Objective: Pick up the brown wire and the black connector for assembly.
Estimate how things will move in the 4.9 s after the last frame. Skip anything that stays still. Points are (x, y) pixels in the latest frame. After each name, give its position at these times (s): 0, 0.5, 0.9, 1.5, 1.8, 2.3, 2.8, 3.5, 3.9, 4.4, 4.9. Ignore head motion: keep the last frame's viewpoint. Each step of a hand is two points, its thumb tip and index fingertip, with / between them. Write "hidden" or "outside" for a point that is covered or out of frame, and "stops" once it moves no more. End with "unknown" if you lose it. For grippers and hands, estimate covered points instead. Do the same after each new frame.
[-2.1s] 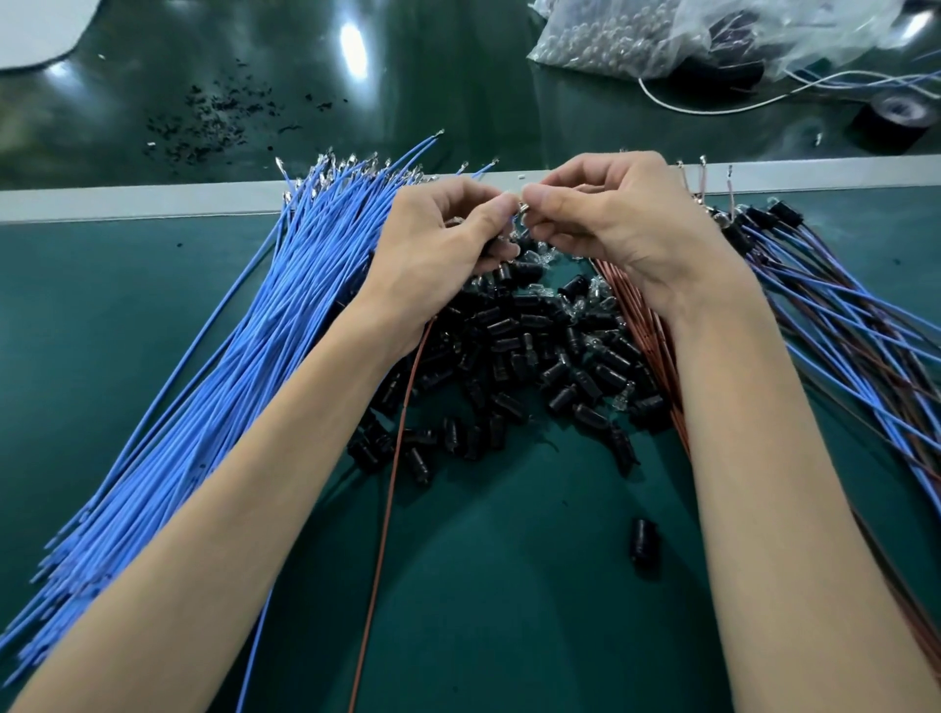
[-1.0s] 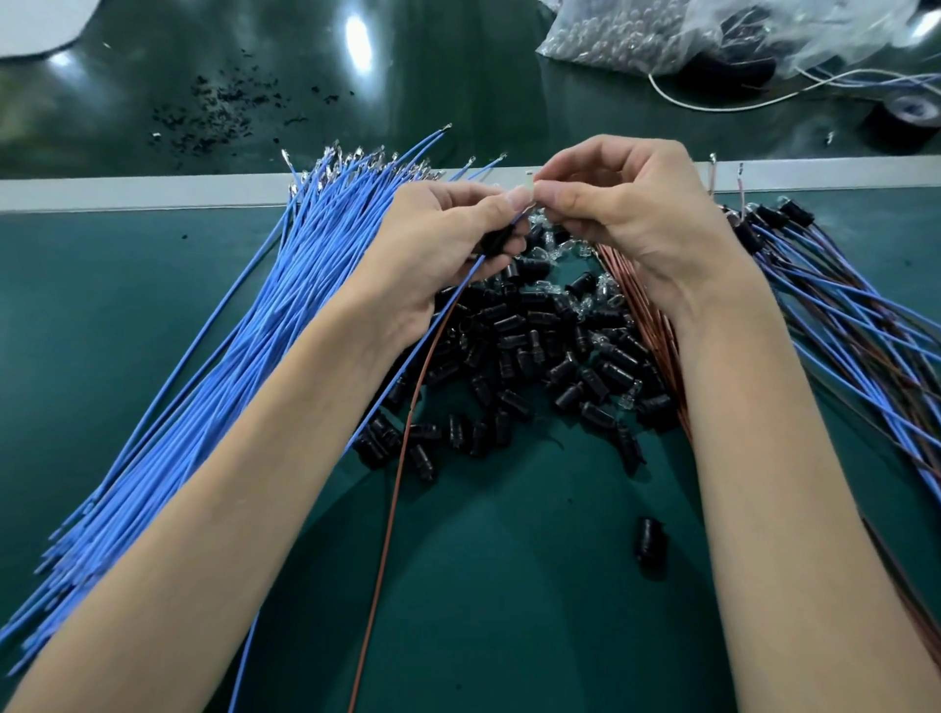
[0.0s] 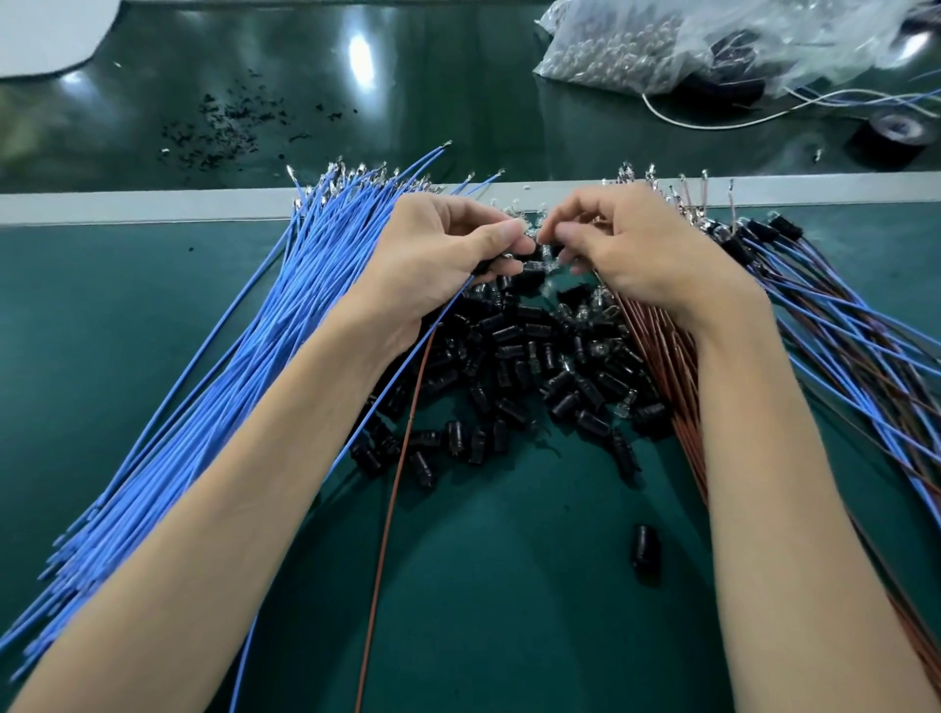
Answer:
black connector with blue and brown wires: (484, 263) (485, 257) (480, 252) (495, 235) (499, 243) (510, 250) (496, 256) (486, 263) (485, 268) (481, 269) (477, 270)
small clear plastic insert: hidden hidden hidden (542, 263) (540, 252) (536, 230) (531, 206) (536, 203) (529, 223) (524, 231) (524, 233)
left hand: (516, 228)/(521, 237) (505, 213)/(515, 230) (506, 207)/(510, 216) (502, 185)/(516, 217) (505, 200)/(516, 233) (515, 203)/(544, 237) (535, 221)/(533, 237) (531, 233)/(525, 236) (525, 241)/(524, 248) (527, 248)/(523, 257) (522, 249)/(521, 259)
right hand: (554, 231)/(537, 245) (532, 298)/(533, 275) (526, 302)/(533, 279) (542, 255)/(533, 245) (565, 195)/(526, 204) (506, 198)/(537, 223) (525, 202)/(533, 215) (540, 207)/(536, 196) (530, 229)/(532, 218) (525, 242)/(525, 224) (524, 245)/(525, 225)

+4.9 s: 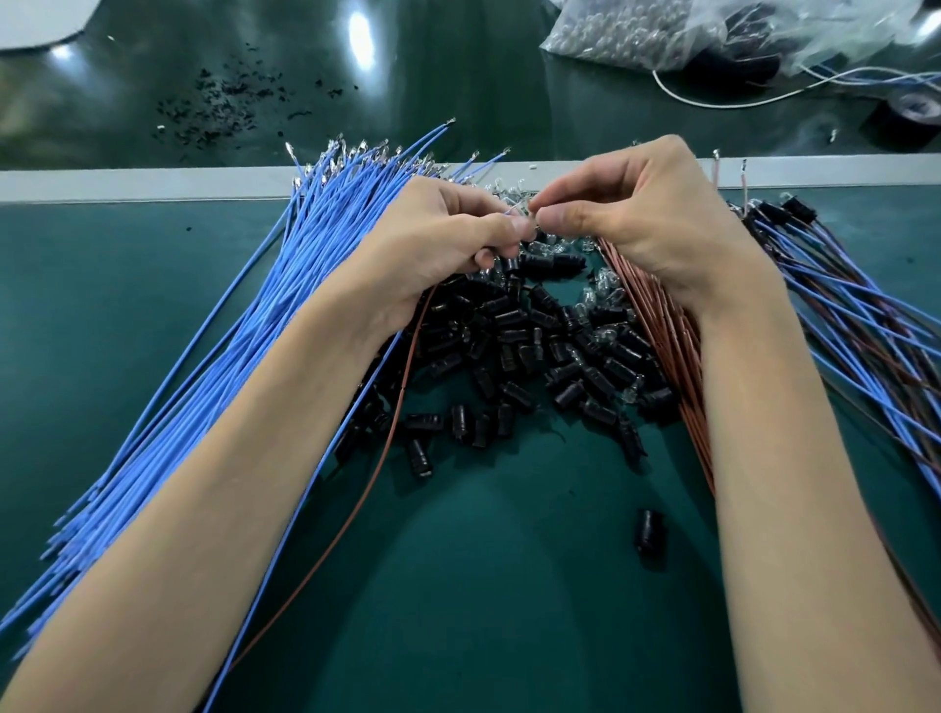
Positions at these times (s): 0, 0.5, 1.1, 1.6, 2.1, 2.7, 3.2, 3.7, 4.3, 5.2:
black connector with blue and brown wires: (482, 251) (471, 235) (466, 197) (478, 207) (464, 196) (472, 199) (471, 202) (471, 201) (468, 198) (473, 212)
small clear plastic insert: (531, 213) (523, 199) (533, 184) (536, 195) (527, 183) (537, 184) (536, 181) (532, 183) (534, 176) (531, 170)
left hand: (529, 230)/(528, 240) (513, 212)/(515, 224) (526, 192)/(524, 204) (528, 200)/(522, 213) (523, 189)/(518, 202) (529, 191)/(530, 207) (532, 195)/(529, 213) (527, 192)/(522, 208) (530, 185)/(528, 200) (514, 169)/(524, 174)
right hand: (531, 226)/(532, 204) (524, 203)/(514, 181) (530, 200)/(534, 173) (537, 207)/(530, 194) (524, 193)/(530, 176) (532, 194)/(535, 193) (532, 198)/(536, 173) (529, 192)/(531, 162) (530, 187)/(533, 149) (534, 179)/(535, 152)

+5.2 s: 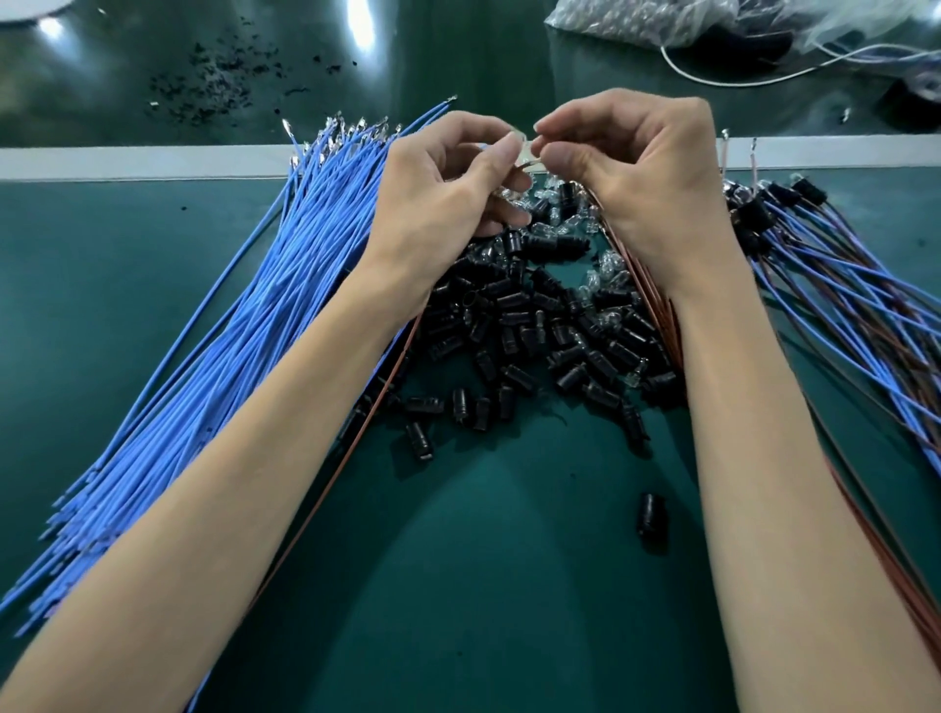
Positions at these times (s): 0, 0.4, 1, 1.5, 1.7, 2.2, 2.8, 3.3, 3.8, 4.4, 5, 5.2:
black connector with blue and brown wires: (473, 191) (483, 198) (494, 202) (492, 199) (487, 203) (495, 214) (505, 208) (502, 218) (483, 215) (524, 207) (530, 197) (548, 184)
small clear plastic insert: (534, 147) (536, 146) (541, 147) (543, 142) (541, 142) hidden hidden (547, 178) (541, 168) (574, 163) (575, 160) (570, 154)
left hand: (516, 146)/(526, 151) (515, 147)/(523, 154) (532, 152)/(538, 160) (531, 151)/(541, 160) (528, 157)/(535, 163) (544, 173)/(547, 187) (546, 165)/(556, 178) (538, 189)/(542, 194) (530, 192)/(528, 206) (520, 195)/(528, 252) (530, 208)/(520, 238) (543, 195)/(539, 228)
right hand: (537, 157)/(538, 129) (537, 157)/(543, 121) (535, 155)/(549, 112) (530, 156)/(545, 108) (528, 156)/(540, 105) (527, 164)/(533, 102) (542, 155)/(542, 108) (543, 187)/(542, 129) (528, 183)/(528, 128) (566, 166)/(571, 109) (568, 162)/(575, 112) (552, 173)/(558, 124)

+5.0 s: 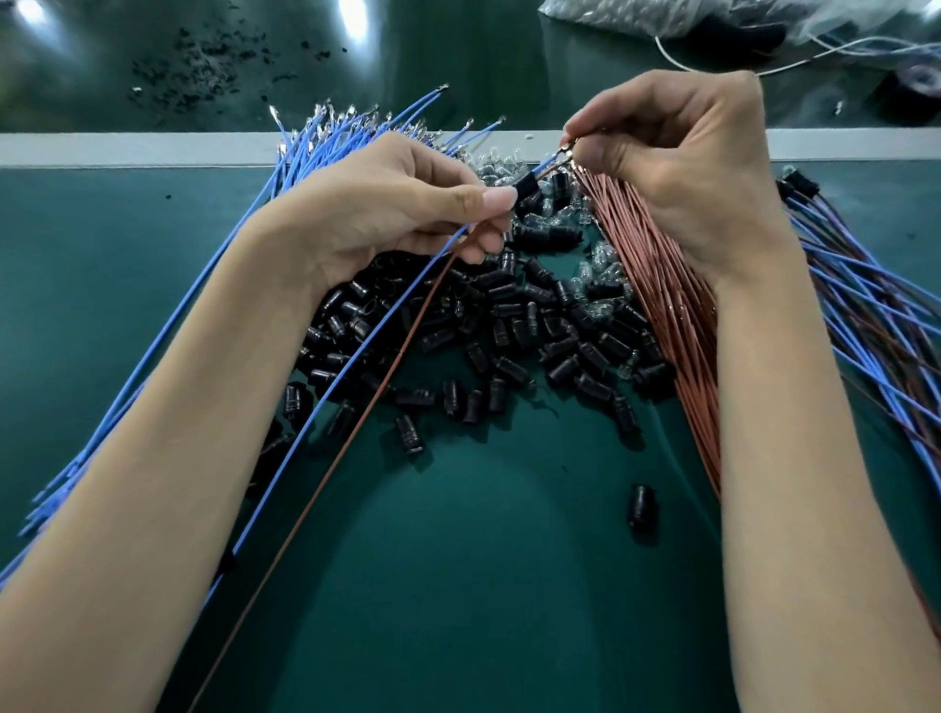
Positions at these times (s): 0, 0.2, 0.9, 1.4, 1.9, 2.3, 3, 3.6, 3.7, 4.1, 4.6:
black connector with blue and brown wires: (522, 188) (540, 175) (522, 161) (510, 157) (510, 154) (507, 151) (512, 139) (516, 121) (518, 128) (512, 121) (527, 129)
small clear plastic insert: (568, 150) (562, 144) (546, 126) hidden hidden hidden hidden hidden hidden hidden hidden
left hand: (521, 199)/(512, 230) (535, 186)/(531, 219) (518, 149)/(506, 180) (504, 166)/(503, 184) (511, 156)/(500, 182) (509, 158)/(513, 176) (508, 155)/(519, 168) (493, 148)/(507, 161) (498, 151)/(515, 161) (490, 153)/(504, 158) (513, 144)/(514, 160)
right hand: (561, 152)/(568, 101) (545, 163)/(551, 113) (522, 148)/(523, 120) (513, 140)/(505, 129) (505, 126)/(516, 133) (500, 128)/(507, 130) (500, 137)/(511, 114) (487, 125)/(494, 114) (487, 138)/(501, 115) (490, 128)/(491, 110) (536, 110)/(536, 115)

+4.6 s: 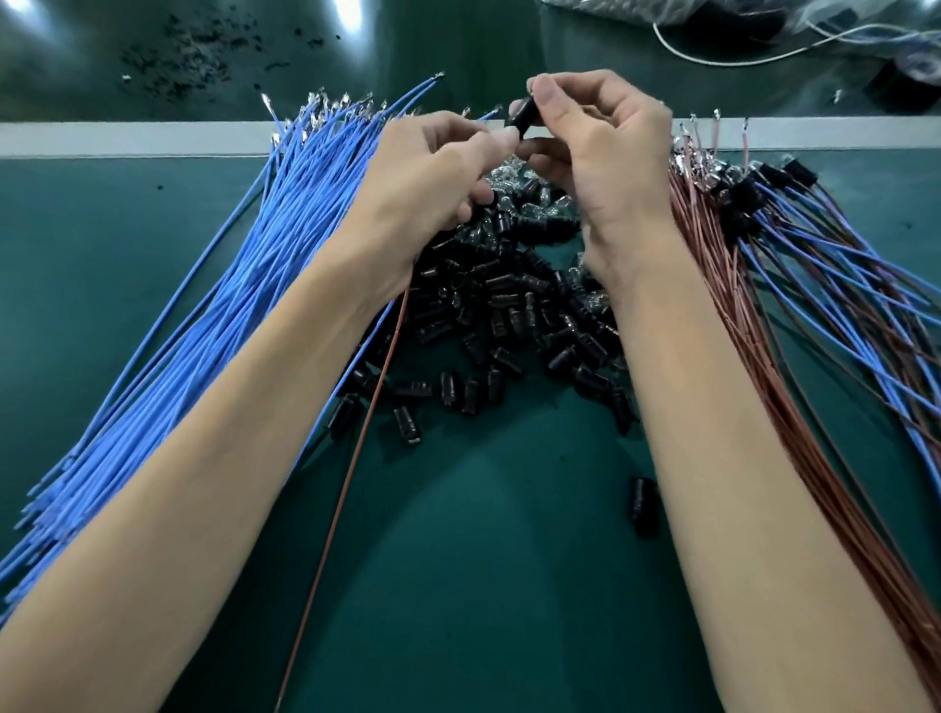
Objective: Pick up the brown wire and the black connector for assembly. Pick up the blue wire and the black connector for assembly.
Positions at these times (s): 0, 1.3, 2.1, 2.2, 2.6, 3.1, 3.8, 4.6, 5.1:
black connector with blue and brown wires: (523, 116) hidden (709, 141) (717, 147) hidden hidden hidden (708, 155) (708, 155)
black connector: (547, 231) hidden hidden hidden (547, 229) (567, 230) (535, 184) (484, 111) (489, 170)
brown wire: hidden hidden hidden hidden hidden hidden (632, 110) (473, 50) (603, 25)
left hand: (510, 131)/(511, 147) (670, 335)/(705, 309) (633, 304)/(649, 281) (610, 274)/(622, 267) (550, 226)/(565, 189) (577, 223)/(561, 214) (572, 249)/(594, 231) (482, 103)/(495, 119) (496, 198)/(512, 200)
right hand: (533, 96)/(533, 102) (608, 142)/(585, 117) (708, 146)/(725, 99) (711, 148)/(727, 116) (591, 236)/(618, 219) (607, 245)/(660, 231) (636, 73)/(635, 102) (539, 177)/(523, 251) (547, 136)/(545, 134)

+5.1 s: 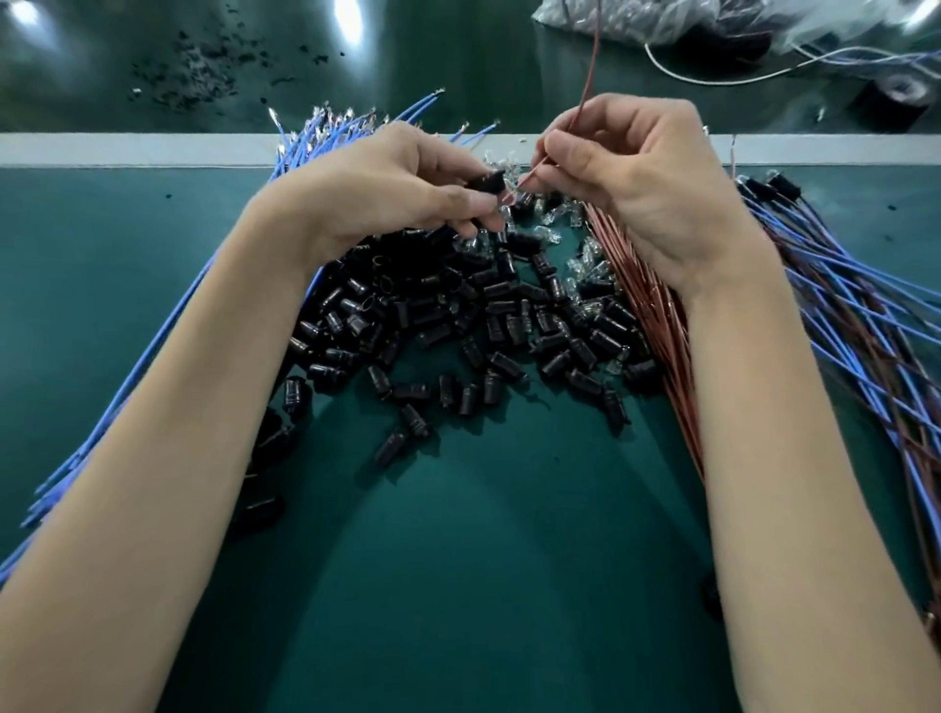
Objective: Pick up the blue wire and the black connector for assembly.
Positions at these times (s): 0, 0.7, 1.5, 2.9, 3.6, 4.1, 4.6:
black connector: (487, 184) (504, 183) (498, 191) (520, 195) (523, 200) (520, 184) (523, 187)
brown wire: (594, 51) (654, 36) (714, 93) (728, 135) (725, 148) (721, 125) (700, 54)
left hand: (493, 210)/(509, 212) (506, 199)/(546, 170) (514, 207)/(499, 184) (517, 198)/(529, 196) (517, 204)/(529, 201) (520, 176)/(526, 179) (521, 183)/(527, 184)
right hand: (542, 152)/(539, 150) (554, 126)/(551, 128) (563, 156)/(564, 158) (543, 173)/(544, 171) (525, 188)/(530, 184) (597, 113)/(617, 119) (609, 107)/(625, 106)

